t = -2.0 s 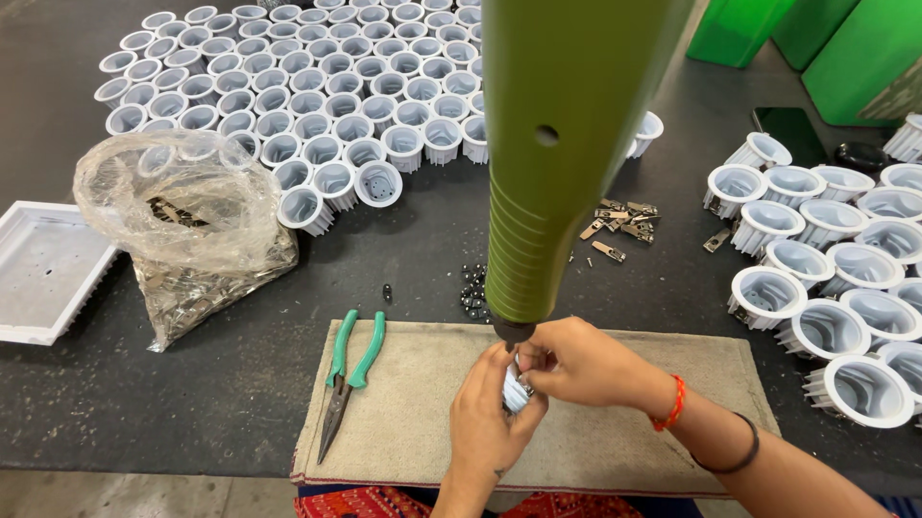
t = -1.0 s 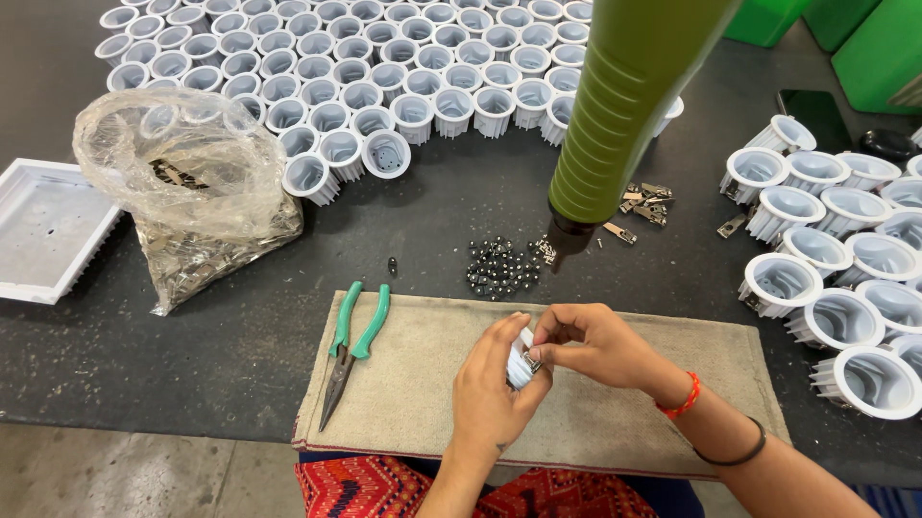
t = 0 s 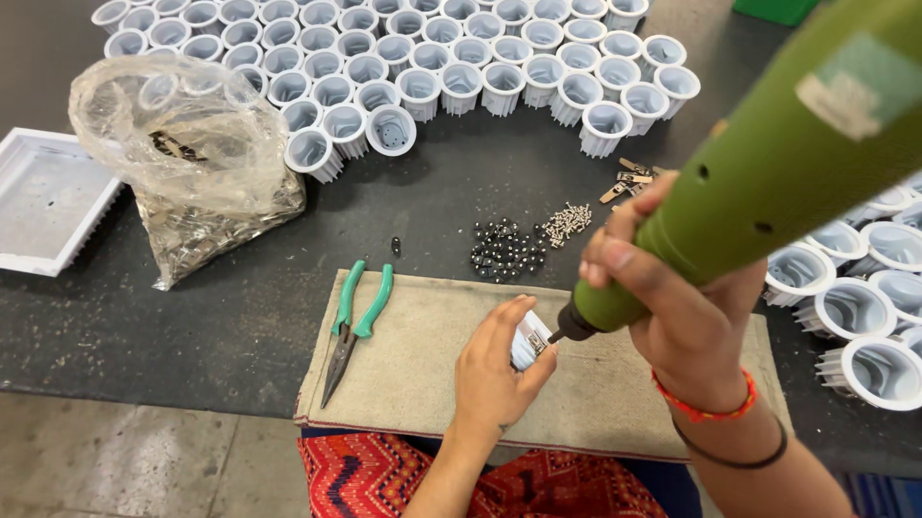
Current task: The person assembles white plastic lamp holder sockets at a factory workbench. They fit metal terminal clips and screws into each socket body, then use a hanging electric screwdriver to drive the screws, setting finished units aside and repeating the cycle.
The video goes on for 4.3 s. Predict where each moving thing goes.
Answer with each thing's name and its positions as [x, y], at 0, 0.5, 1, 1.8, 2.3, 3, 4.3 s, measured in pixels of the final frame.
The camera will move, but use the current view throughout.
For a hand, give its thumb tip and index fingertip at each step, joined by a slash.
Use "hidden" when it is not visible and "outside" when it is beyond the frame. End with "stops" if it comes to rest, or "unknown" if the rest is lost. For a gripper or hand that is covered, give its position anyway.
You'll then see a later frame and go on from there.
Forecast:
green electric screwdriver: [749, 180] [741, 239] [736, 240] [725, 231] [739, 198] [514, 105] [514, 105]
white plastic lamp socket: [529, 342] [528, 341] [530, 341] [528, 342] [531, 341] [527, 343] [526, 314]
metal terminal clip: [536, 342] [535, 341] [536, 339] [536, 342] [535, 339] [535, 341] [602, 356]
left hand: [551, 348]/[528, 300] [550, 352]/[529, 299] [552, 350]/[529, 298] [553, 349]/[530, 298] [554, 347]/[531, 299] [541, 353]/[522, 300] [603, 354]/[594, 333]
right hand: [612, 246]/[634, 208] [605, 287]/[632, 255] [607, 282]/[635, 252] [600, 274]/[629, 239] [606, 271]/[637, 229] [530, 354]/[539, 333] [619, 364]/[615, 350]

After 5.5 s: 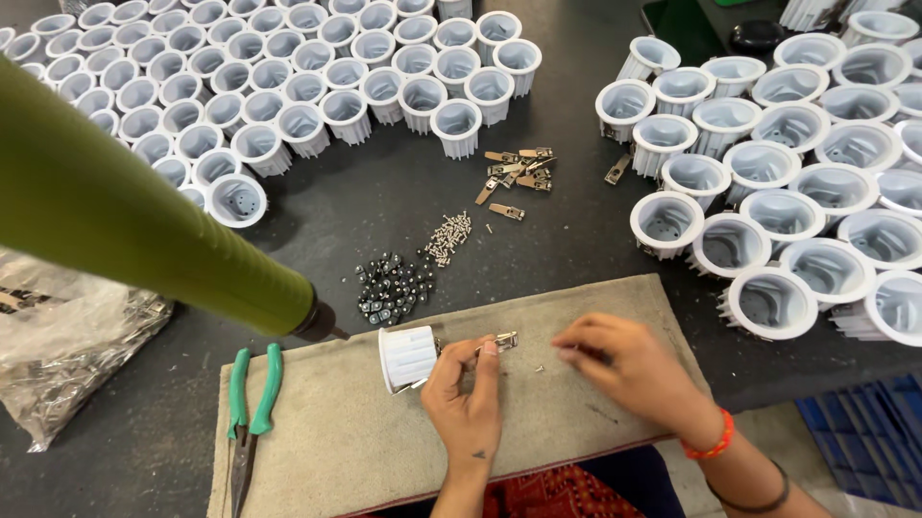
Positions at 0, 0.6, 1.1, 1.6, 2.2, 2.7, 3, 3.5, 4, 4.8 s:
metal terminal clip: [504, 341] [520, 355] [526, 355] stops
left hand: [487, 345]/[490, 342] [505, 335]/[507, 354] [515, 337]/[512, 356] [522, 337]/[521, 356] [520, 334]/[520, 354] [514, 333]/[515, 351] [509, 334]/[513, 352] [512, 330]/[513, 354] [511, 331]/[511, 358] [516, 332]/[520, 355]
right hand: [566, 358]/[562, 348] [546, 376]/[546, 363] [542, 378]/[544, 361] [539, 368]/[537, 351] [555, 347]/[547, 333] [558, 335]/[530, 334] [559, 341]/[533, 332] [546, 374]/[540, 356] [552, 355]/[546, 339] [553, 362]/[538, 354]

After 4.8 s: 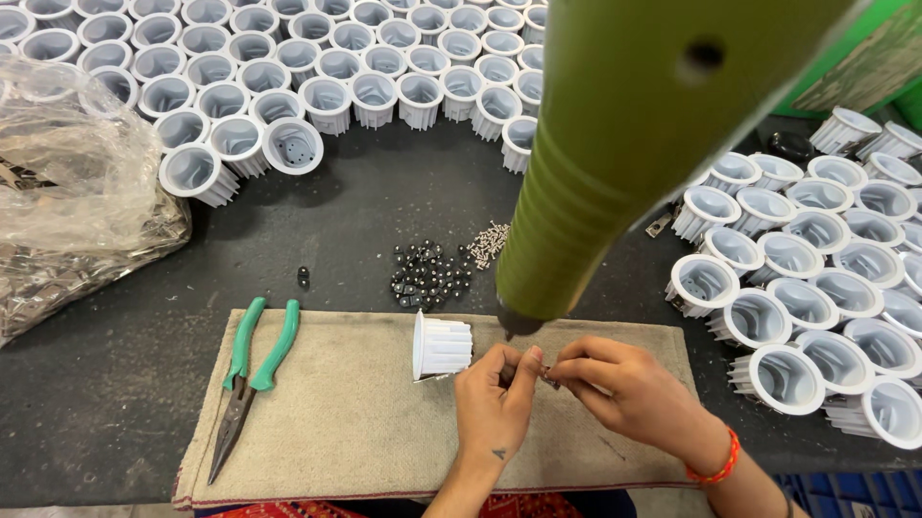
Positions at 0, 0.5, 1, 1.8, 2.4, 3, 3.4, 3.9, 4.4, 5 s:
white plastic lamp socket: [441, 347] [441, 347] [441, 347] [441, 347] [442, 366] [473, 368] [475, 377] stops
metal terminal clip: [547, 374] [548, 375] [549, 377] [577, 354] [574, 360] [545, 364] [495, 366] [495, 368] [493, 377] [482, 370]
left hand: [536, 350]/[532, 374] [533, 347]/[532, 374] [536, 349]/[532, 374] [548, 381]/[520, 364] [470, 391]/[419, 355] [496, 387]/[468, 346] [501, 392]/[460, 330] [513, 392]/[474, 324] [502, 398]/[475, 326] [501, 397]/[468, 328]
right hand: [567, 388]/[555, 376] [558, 388]/[552, 376] [558, 376]/[554, 366] [588, 370]/[580, 348] [588, 381]/[582, 361] [555, 385]/[551, 362] [505, 390]/[505, 363] [502, 391]/[504, 358] [492, 391]/[496, 364] [485, 386]/[493, 364]

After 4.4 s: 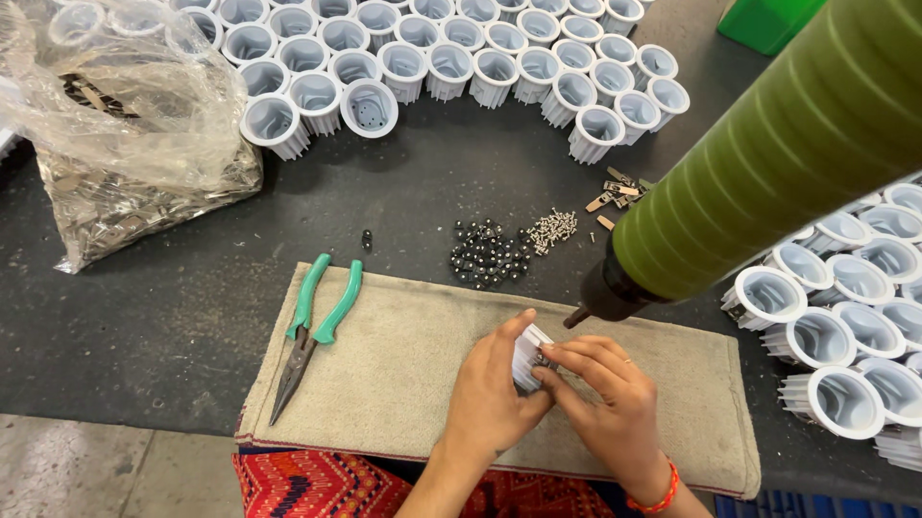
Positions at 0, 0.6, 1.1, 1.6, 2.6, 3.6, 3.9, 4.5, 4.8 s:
green electric screwdriver: [764, 158] [764, 158] [764, 158] [764, 158] [781, 333] [755, 318] [753, 312] [756, 318] [749, 339]
left hand: [545, 383]/[529, 309] [544, 383]/[520, 311] [536, 380]/[519, 320] [557, 364]/[529, 319] [550, 371]/[524, 316] [557, 369]/[528, 315] [558, 367]/[529, 315] [561, 368]/[530, 316] [566, 373]/[534, 318]
right hand: [540, 375]/[549, 349] [533, 369]/[544, 348] [525, 367]/[536, 350] [778, 193]/[766, 166] [705, 335]/[718, 316] [678, 312]/[699, 301] [674, 307]/[697, 299] [663, 310]/[689, 292] [675, 323]/[697, 309]

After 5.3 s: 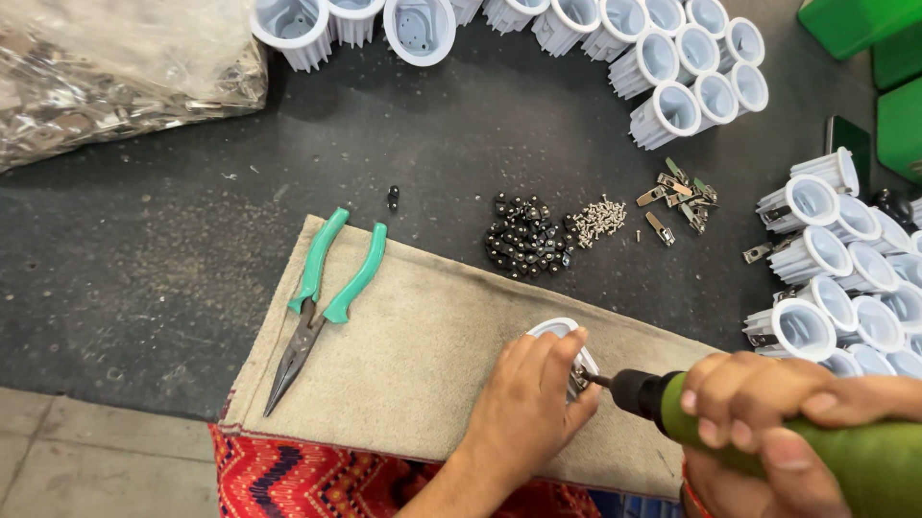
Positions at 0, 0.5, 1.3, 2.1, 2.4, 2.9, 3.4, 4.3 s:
green electric screwdriver: [800, 439] [812, 432] [838, 397] outside [896, 160] outside [857, 342] outside
white plastic lamp socket: [568, 357] [570, 355] [567, 351] [524, 336] [520, 333] [551, 344] [562, 351] [566, 360]
metal terminal clip: [579, 377] [580, 374] [573, 372] [526, 338] [524, 335] [554, 346] [565, 353] [572, 368]
left hand: [597, 393]/[579, 330] [596, 388]/[580, 329] [593, 378]/[576, 325] [540, 346]/[524, 297] [539, 345]/[520, 293] [569, 356]/[551, 304] [579, 363]/[564, 305] [581, 382]/[578, 320]
right hand: [786, 444]/[824, 417] [785, 420]/[815, 395] [764, 390]/[789, 343] [808, 233]/outside [793, 245]/outside [774, 341]/[818, 316] [767, 356]/[811, 337] [598, 380]/[597, 365]

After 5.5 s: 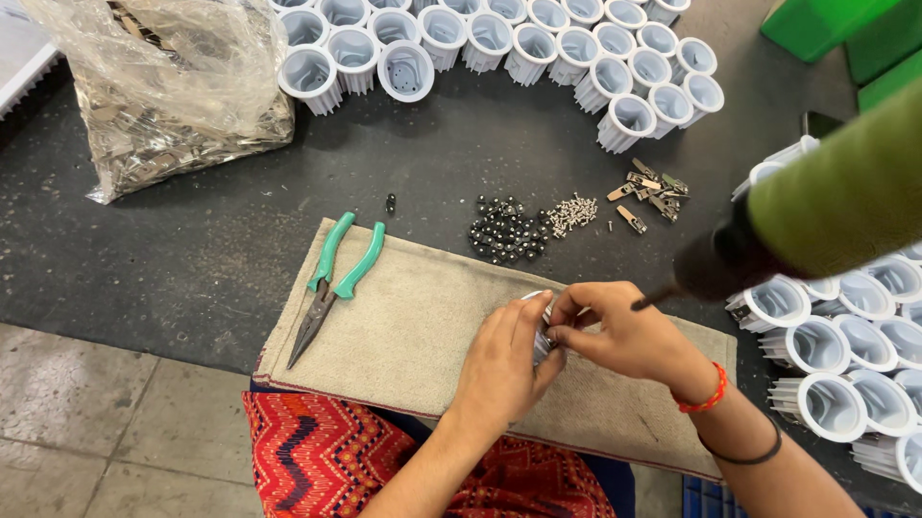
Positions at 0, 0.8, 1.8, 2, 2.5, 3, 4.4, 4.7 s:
green electric screwdriver: [821, 216] [821, 216] [797, 284] [794, 297] [779, 291] [772, 289] [767, 293] [764, 289]
right hand: [557, 333]/[561, 325] [619, 280]/[607, 252] [687, 283]/[720, 272] [668, 296]/[700, 281] [661, 291]/[692, 276] [657, 290]/[691, 272] stops

